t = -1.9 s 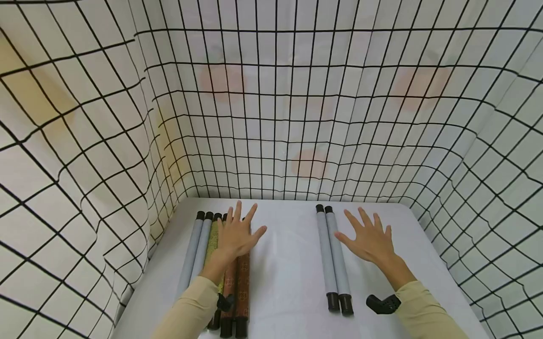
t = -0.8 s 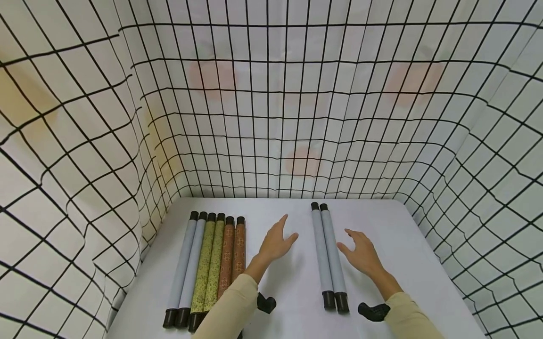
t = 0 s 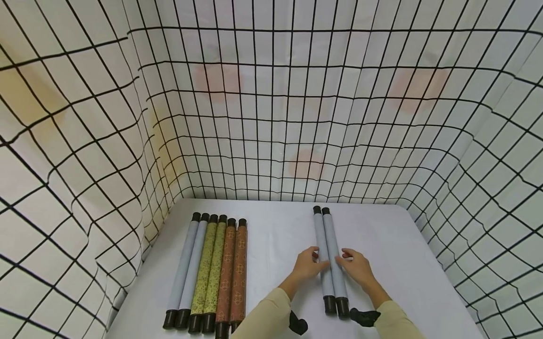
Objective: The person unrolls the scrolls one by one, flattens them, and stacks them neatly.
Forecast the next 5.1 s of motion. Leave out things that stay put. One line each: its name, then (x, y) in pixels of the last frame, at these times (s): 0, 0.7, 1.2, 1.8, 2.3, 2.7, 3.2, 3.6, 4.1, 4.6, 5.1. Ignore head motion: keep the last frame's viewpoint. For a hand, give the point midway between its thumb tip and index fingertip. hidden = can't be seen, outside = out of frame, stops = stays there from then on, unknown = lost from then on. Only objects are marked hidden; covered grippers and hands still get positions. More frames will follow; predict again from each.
left hand: (326, 253) (327, 259) (323, 255) (324, 254) (319, 255) (315, 255) (319, 256) (313, 259) (307, 256) stops
right hand: (342, 252) (339, 256) (344, 253) (344, 254) (348, 255) (353, 255) (351, 256) (353, 257) (359, 255) (360, 259) (363, 257)

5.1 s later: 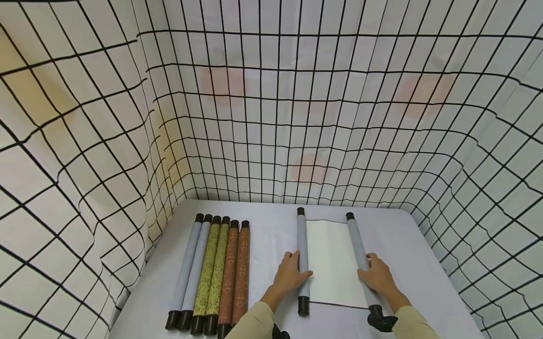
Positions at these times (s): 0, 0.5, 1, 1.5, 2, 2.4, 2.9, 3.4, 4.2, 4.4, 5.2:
left hand: (308, 260) (304, 259) (304, 259) (303, 257) (299, 260) (297, 260) (295, 258) (295, 260) (287, 259) stops
right hand: (367, 261) (370, 261) (374, 259) (374, 260) (377, 262) (382, 262) (387, 262) (385, 262) (389, 261) (389, 264) (397, 261)

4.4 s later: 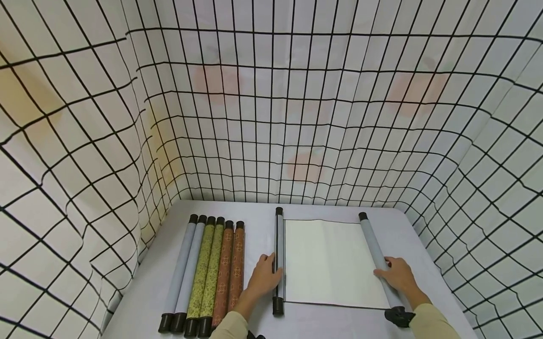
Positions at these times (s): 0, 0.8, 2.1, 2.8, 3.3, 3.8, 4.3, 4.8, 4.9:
blue-gray scroll with black end caps: (328, 259) (330, 259) (332, 259) (334, 260) (334, 259) (335, 259) stops
right hand: (383, 263) (391, 260) (398, 264) (402, 261) (401, 265) (408, 265) (413, 265) stops

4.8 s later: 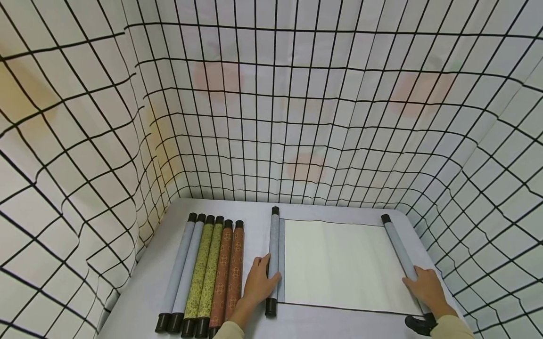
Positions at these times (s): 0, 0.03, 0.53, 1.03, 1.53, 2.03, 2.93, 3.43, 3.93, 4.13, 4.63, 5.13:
left hand: (278, 262) (278, 262) (278, 261) (278, 261) (278, 261) (278, 261) (279, 261) (277, 259) (268, 250) (265, 246) (254, 240) (240, 238)
right hand: (413, 272) (414, 272) (421, 271) (421, 276) (425, 274) (431, 273) (432, 273) (431, 271) (423, 258) (415, 252) (382, 243) (345, 243)

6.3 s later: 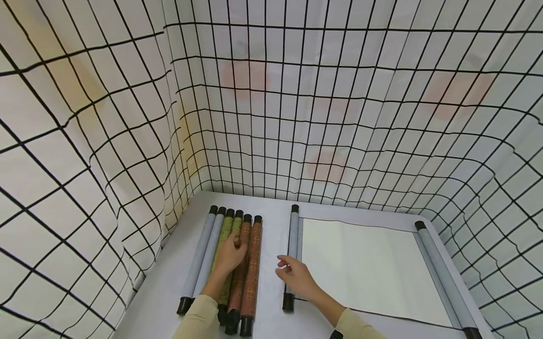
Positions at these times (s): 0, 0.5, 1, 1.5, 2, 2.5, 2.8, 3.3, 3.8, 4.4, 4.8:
red-brown patterned scroll: (246, 268) (247, 268) (247, 269) (247, 268) (248, 264) (251, 254) (253, 251) (261, 248) (278, 246) (288, 240) (291, 237)
left hand: (247, 237) (247, 245) (246, 251) (247, 248) (247, 247) (248, 237) (252, 237) (261, 233) (277, 230) (287, 224) (289, 222)
right hand: (280, 263) (266, 274) (253, 281) (253, 275) (256, 271) (260, 263) (264, 260) (272, 256) (285, 250) (296, 247) (300, 243)

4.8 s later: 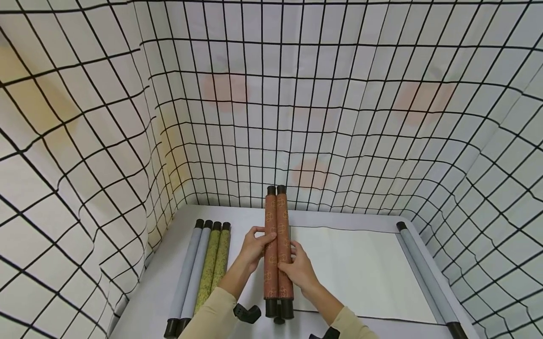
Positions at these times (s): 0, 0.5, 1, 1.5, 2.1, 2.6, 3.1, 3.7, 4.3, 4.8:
red-brown patterned scroll: (277, 246) (278, 248) (281, 248) (285, 249) (286, 251) (289, 250) stops
right hand: (287, 250) (285, 249) (292, 248) (295, 241) (299, 246) (302, 244) (304, 246) (307, 243) (313, 243) (314, 244)

